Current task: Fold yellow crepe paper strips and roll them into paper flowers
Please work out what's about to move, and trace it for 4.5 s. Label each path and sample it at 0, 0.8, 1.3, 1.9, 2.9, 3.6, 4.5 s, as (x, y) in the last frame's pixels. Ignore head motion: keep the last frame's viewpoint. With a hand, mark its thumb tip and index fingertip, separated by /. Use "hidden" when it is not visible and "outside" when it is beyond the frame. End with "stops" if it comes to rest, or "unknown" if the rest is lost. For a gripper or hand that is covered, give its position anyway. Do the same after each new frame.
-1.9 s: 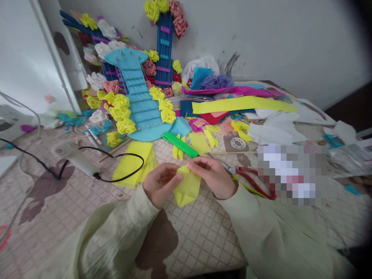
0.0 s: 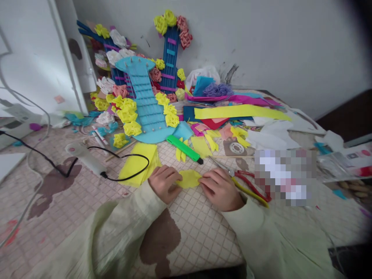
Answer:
left hand: (180, 186)/(180, 181) (183, 186)/(180, 187) (182, 184)/(176, 187) (180, 183)/(176, 187) (180, 182)/(174, 188) stops

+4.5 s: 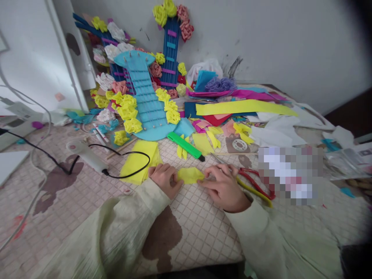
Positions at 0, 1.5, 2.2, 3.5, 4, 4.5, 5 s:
left hand: (181, 181)/(174, 183) (186, 177)/(182, 161) (182, 172)/(185, 169) (177, 177)/(180, 176) (178, 175)/(179, 176) (178, 179)/(177, 178) (180, 181)/(177, 181)
right hand: (207, 183)/(199, 187) (190, 164)/(189, 165) (202, 170)/(194, 170) (203, 176)/(197, 171) (201, 174)/(196, 173) (199, 179)/(196, 181) (197, 182)/(196, 184)

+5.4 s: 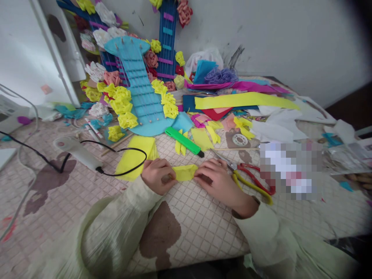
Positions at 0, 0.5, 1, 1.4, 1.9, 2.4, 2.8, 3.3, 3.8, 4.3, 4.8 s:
left hand: (177, 179)/(173, 180) (176, 176)/(173, 179) (176, 176)/(172, 179) (176, 176)/(171, 179) (175, 176)/(170, 177) (175, 176)/(173, 174) (181, 178)/(183, 171) (181, 174)/(182, 168) (178, 169)/(179, 169) (180, 175)/(181, 170) (185, 179)/(184, 178)
right hand: (196, 178)/(195, 178) (196, 175)/(197, 178) (195, 173)/(199, 177) (194, 172)/(199, 177) (194, 176)/(184, 180) (201, 176)/(195, 183) (197, 176)/(189, 172) (194, 175)/(187, 171) (191, 167)/(188, 167) (191, 173)/(191, 171) (195, 164)/(194, 158)

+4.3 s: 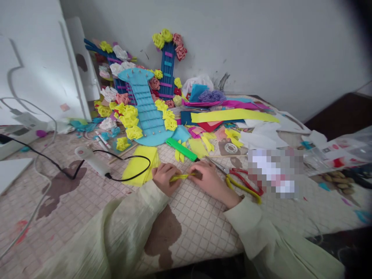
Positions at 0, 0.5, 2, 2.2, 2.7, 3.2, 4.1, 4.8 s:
yellow crepe paper piece: (181, 177) (189, 173) (182, 155) (182, 155) (182, 155) (181, 154) (181, 159) (179, 159)
green utility knife: (182, 150) (182, 150) (184, 149) (184, 149) (186, 146) (189, 140) (185, 148) (184, 150)
left hand: (180, 179)/(180, 175) (184, 181)/(184, 181) (178, 162)/(183, 159) (179, 160)/(184, 156) (180, 162)/(183, 158) (180, 162)/(183, 155) (180, 162)/(181, 155) (175, 163)/(178, 156)
right hand: (190, 177)/(190, 176) (193, 168)/(191, 163) (191, 160)/(190, 153) (191, 159)/(190, 153) (193, 155)/(190, 152) (198, 148)/(194, 149) (191, 161)/(188, 153) (197, 147)/(197, 145)

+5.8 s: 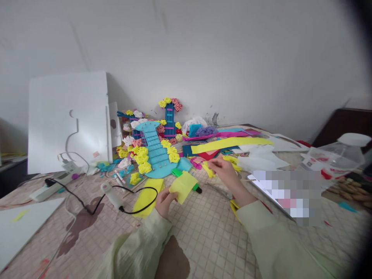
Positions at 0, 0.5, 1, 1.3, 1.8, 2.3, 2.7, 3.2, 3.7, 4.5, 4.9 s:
yellow crepe paper piece: (183, 187) (177, 192) (188, 191) (188, 189) (185, 193) (180, 188) (179, 190) (180, 197) (180, 198) (186, 209) (186, 210)
left hand: (177, 192)/(178, 196) (173, 188)/(175, 192) (177, 194)/(171, 190) (181, 206)/(168, 181) (178, 204)/(183, 200) (176, 199)/(176, 197) (178, 201)/(177, 199) (184, 206)/(174, 189) (183, 206)/(178, 191) (190, 214)/(193, 207) (190, 216)/(193, 205)
right hand: (208, 164)/(206, 165) (195, 178)/(188, 181) (195, 185)/(194, 186) (195, 184)/(194, 185) (196, 183)/(195, 188) (198, 185)/(194, 176) (196, 192)/(191, 191) (194, 195)/(194, 192) (192, 196)/(191, 190) (191, 195)/(192, 194) (191, 195)/(191, 194)

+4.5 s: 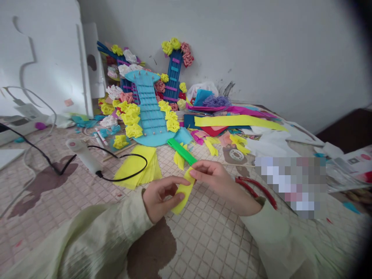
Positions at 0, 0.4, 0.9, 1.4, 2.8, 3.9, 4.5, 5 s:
yellow crepe paper piece: (184, 192) (183, 193) (185, 193) (185, 192) (183, 186) (180, 181) (179, 179) (178, 178)
left hand: (185, 195)/(190, 187) (185, 197)/(190, 184) (185, 199)/(192, 185) (186, 198)/(192, 181) (184, 192)/(187, 174) (183, 187)/(183, 170) (181, 185)/(180, 168) (182, 183)/(179, 167)
right hand: (191, 173)/(191, 172) (191, 174)/(190, 171) (190, 174)/(191, 171) (191, 173)/(192, 168) (188, 179)/(187, 186) (183, 186)/(187, 194) (181, 191)/(185, 200) (181, 195)/(186, 205)

